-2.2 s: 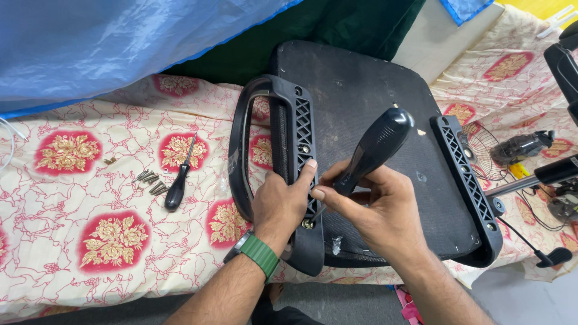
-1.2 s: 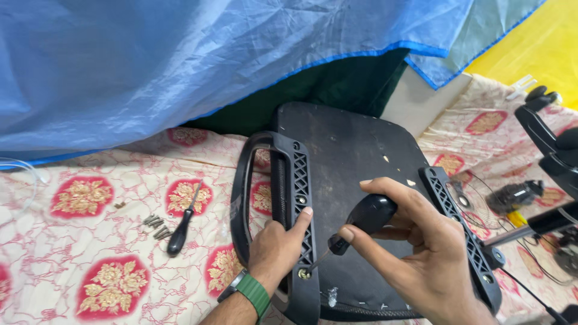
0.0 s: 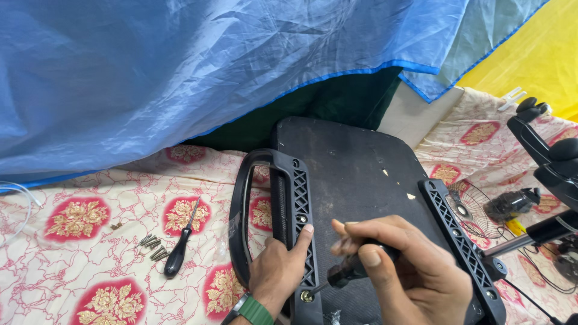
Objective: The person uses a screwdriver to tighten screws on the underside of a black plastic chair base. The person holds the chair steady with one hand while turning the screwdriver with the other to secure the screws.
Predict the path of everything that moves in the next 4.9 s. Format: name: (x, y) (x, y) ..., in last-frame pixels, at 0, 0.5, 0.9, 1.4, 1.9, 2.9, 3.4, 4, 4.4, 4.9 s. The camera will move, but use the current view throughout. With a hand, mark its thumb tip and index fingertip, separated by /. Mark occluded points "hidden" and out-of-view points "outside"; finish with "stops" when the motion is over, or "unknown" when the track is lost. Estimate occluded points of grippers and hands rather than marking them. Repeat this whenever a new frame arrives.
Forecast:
large black-handled screwdriver: (354, 265) (328, 284) (361, 281) (363, 258) (366, 253) (355, 263) (373, 251) (375, 254) (373, 257) (384, 257)
left hand: (309, 228)/(278, 254) (310, 227)/(280, 254) (311, 226)/(279, 252) (312, 225)/(280, 254) (313, 225)/(280, 253) (317, 224)/(280, 249) (314, 223)/(291, 248) (311, 219)/(288, 244) (314, 218)/(289, 246) (316, 221)/(292, 250)
right hand: (363, 244)/(353, 226) (412, 244)/(380, 292) (389, 239)/(367, 263) (348, 247)/(372, 249) (364, 270)/(349, 221) (349, 280)/(333, 246) (363, 259)/(360, 227) (364, 266)/(360, 238) (353, 261)/(359, 238) (366, 267)/(359, 213)

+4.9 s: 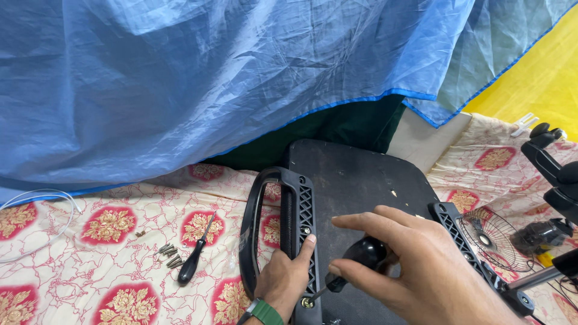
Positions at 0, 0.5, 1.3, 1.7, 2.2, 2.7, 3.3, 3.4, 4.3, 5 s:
large black-handled screwdriver: (355, 262) (370, 268) (360, 271) (361, 269) (350, 266) (352, 268) (354, 269) (355, 272) (356, 273) (357, 269)
right hand: (338, 271)/(335, 223) (374, 281)/(357, 225) (360, 284)/(355, 235) (358, 281)/(361, 224) (351, 278)/(353, 221) (361, 274)/(362, 228) (368, 271)/(361, 228) (354, 281)/(359, 238) (346, 280)/(356, 232) (350, 277)/(360, 235)

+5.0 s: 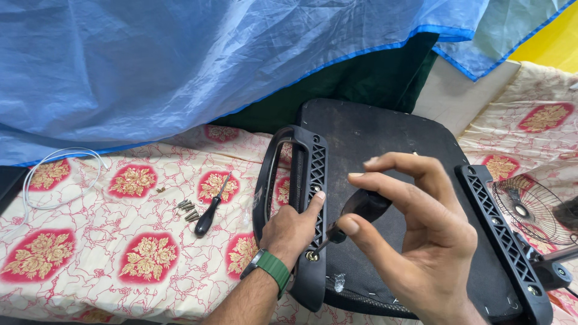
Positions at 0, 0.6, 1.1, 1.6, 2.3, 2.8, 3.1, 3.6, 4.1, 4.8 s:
right hand: (346, 221)/(360, 177) (373, 211)/(364, 165) (336, 218)/(352, 177) (365, 207)/(364, 160) (358, 201)/(363, 153) (385, 207)/(371, 166) (371, 208)/(372, 163) (385, 213)/(382, 165) (385, 215)/(374, 171) (389, 200)/(385, 158)

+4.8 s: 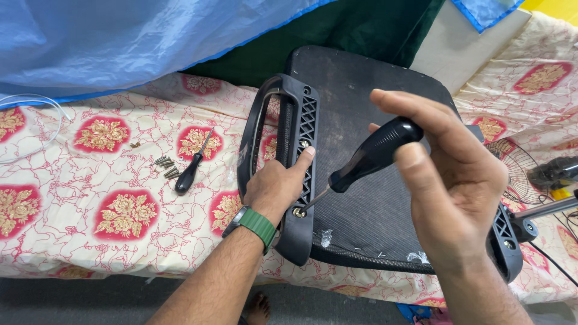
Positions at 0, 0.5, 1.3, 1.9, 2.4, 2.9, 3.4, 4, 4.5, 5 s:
large black-handled screwdriver: (368, 158) (362, 159) (362, 165) (370, 166) (366, 163) (368, 168) (367, 159) (366, 160) (367, 161) (355, 148)
right hand: (398, 145)/(396, 98) (378, 143)/(386, 93) (392, 164)/(408, 96) (393, 162)/(390, 103) (358, 150)/(379, 81) (381, 163)/(375, 134) (374, 163)/(366, 109) (385, 132)/(382, 80) (367, 149)/(385, 109) (373, 147)/(365, 96)

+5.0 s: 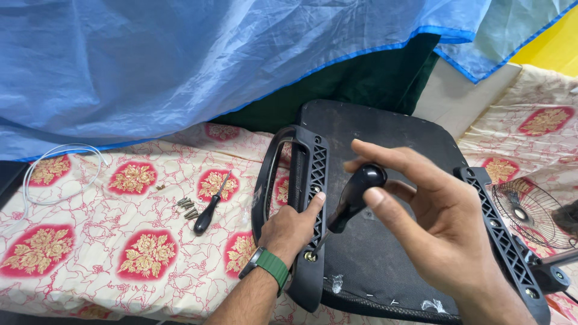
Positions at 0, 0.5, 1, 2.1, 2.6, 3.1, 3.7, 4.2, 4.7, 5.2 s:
large black-handled screwdriver: (353, 199) (356, 199) (355, 206) (337, 196) (336, 203) (340, 206) (352, 218) (354, 242) (347, 246) (361, 228)
right hand: (369, 198)/(361, 153) (387, 182)/(366, 156) (362, 185)/(359, 154) (350, 179)/(356, 159) (344, 214)/(362, 178) (340, 215)/(348, 185) (345, 217)/(355, 199) (358, 240)/(371, 241) (344, 236)/(362, 243) (355, 244)/(352, 214)

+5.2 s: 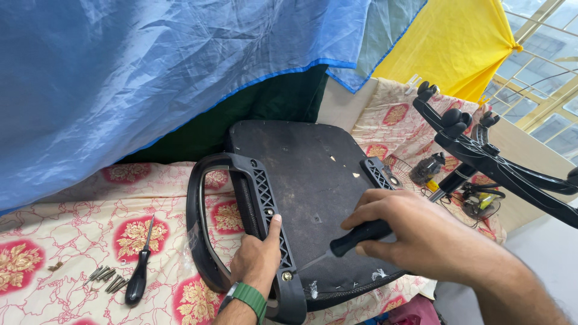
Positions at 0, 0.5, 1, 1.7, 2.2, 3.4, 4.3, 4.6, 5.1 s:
large black-handled screwdriver: (354, 238) (337, 231) (309, 264) (290, 260) (297, 261) (299, 258) (302, 251) (304, 249) (319, 237)
left hand: (277, 218)/(258, 244) (278, 219)/(259, 245) (278, 218)/(260, 245) (282, 218)/(264, 242) (282, 220)/(268, 247) (281, 220)/(266, 247) (296, 244)/(274, 253) (295, 241)/(276, 254) (301, 238)/(301, 257)
right hand: (355, 253)/(341, 229) (357, 225)/(341, 234) (287, 282)/(293, 278) (291, 275)/(304, 272) (293, 278)/(308, 281) (274, 283)/(301, 254) (282, 277)/(296, 239) (284, 275)/(299, 242) (301, 267)/(304, 245)

